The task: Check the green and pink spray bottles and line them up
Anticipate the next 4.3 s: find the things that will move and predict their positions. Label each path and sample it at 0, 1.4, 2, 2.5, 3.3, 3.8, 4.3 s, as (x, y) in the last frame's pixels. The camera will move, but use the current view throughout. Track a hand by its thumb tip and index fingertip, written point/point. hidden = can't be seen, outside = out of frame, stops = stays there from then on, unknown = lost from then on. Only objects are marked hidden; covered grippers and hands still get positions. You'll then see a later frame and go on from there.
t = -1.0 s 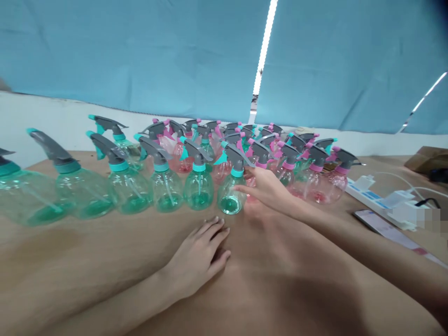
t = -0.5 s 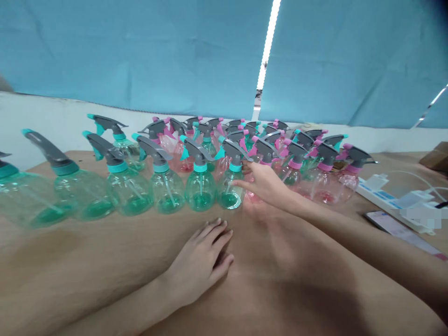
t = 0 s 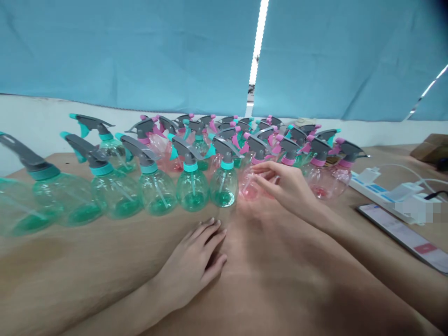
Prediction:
pale pink spray bottle: (253, 176) (287, 200) (308, 230) (303, 226) (325, 202) (325, 195) (325, 197)
left hand: (224, 254)/(227, 233) (250, 244)/(251, 217) (301, 262)/(287, 211) (293, 268)/(291, 216) (274, 238)/(269, 211) (271, 231)/(267, 211) (268, 231)/(266, 211)
right hand: (254, 177)/(251, 172) (283, 205)/(290, 197) (314, 241)/(313, 219) (292, 215)/(281, 190) (299, 193)/(307, 191) (301, 191)/(328, 190) (304, 194)/(325, 194)

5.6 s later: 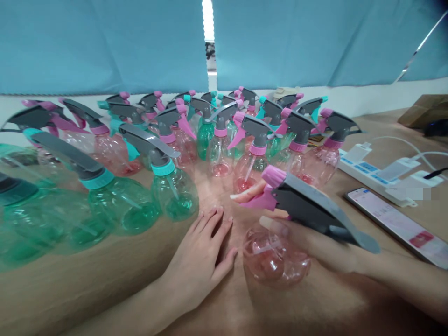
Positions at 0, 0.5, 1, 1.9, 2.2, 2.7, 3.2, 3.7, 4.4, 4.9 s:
pale pink spray bottle: (278, 240) (277, 240) (277, 240) (284, 243) (284, 254) (261, 264) (258, 256) (264, 258) (260, 256) (260, 256)
left hand: (234, 248)/(234, 222) (234, 249)/(233, 224) (233, 248)/(233, 224) (234, 247)/(234, 221) (233, 247)/(235, 222) (213, 269)/(214, 238) stops
right hand: (258, 221)/(268, 226) (258, 220)/(255, 226) (258, 220)/(261, 237) (257, 218)/(281, 243) (255, 227)/(264, 227) (244, 232)/(247, 248) (245, 233)/(242, 235) (253, 230)/(266, 234) (246, 228)/(236, 232) (246, 224)/(228, 214)

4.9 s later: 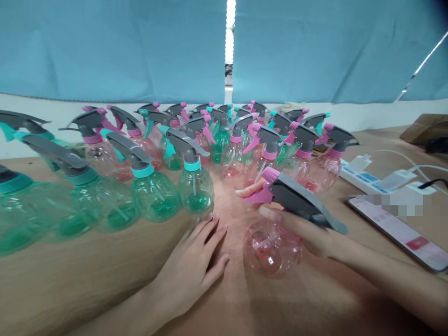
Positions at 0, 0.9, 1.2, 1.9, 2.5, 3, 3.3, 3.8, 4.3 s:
pale pink spray bottle: (274, 231) (275, 232) (276, 232) (275, 230) (275, 230) (275, 230) (275, 230) (282, 231) (283, 232)
right hand: (263, 208)/(247, 200) (263, 210)/(272, 221) (269, 213)/(270, 213) (265, 212)/(284, 225) (262, 209)/(281, 228) (265, 212)/(270, 224) (265, 210)/(269, 221) (265, 204)/(288, 215) (265, 208)/(281, 218)

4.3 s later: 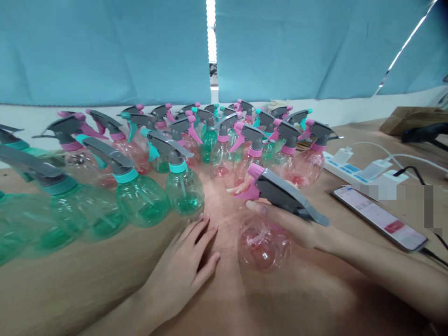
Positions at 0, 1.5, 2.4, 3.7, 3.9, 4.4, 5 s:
pale pink spray bottle: (265, 229) (266, 231) (267, 230) (272, 229) (270, 227) (235, 187) (221, 177)
right hand: (248, 206)/(264, 215) (246, 209)/(232, 202) (247, 214)/(247, 219) (260, 249)/(261, 200) (271, 252)/(273, 210) (233, 197)/(241, 178) (222, 181)/(229, 166)

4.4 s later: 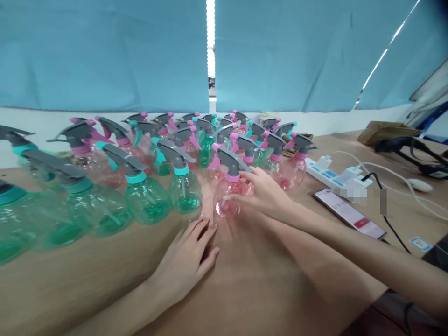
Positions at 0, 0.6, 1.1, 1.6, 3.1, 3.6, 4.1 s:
pale pink spray bottle: (230, 189) (218, 180) stops
deeper pink spray bottle: (247, 164) (247, 164) (247, 164) (244, 171) (284, 228) (258, 207) (253, 208)
left hand: (215, 247)/(217, 227) (215, 250)/(218, 229) (215, 250)/(219, 230) (232, 254)/(241, 236) (287, 271)/(272, 213) (234, 248)/(232, 219) (233, 248)/(232, 222)
right hand: (228, 197)/(235, 181) (219, 184)/(225, 170) (251, 174)/(254, 170) (237, 166)/(247, 163) (271, 208)/(267, 200) (248, 185)/(256, 198) (243, 192)/(259, 199)

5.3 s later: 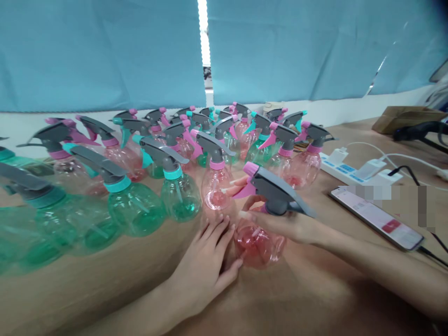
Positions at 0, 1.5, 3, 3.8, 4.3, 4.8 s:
right hand: (241, 213)/(247, 213) (245, 218)/(251, 214) (257, 210)/(257, 200) (256, 208)/(260, 200) (258, 213)/(262, 212) (262, 211)/(264, 207)

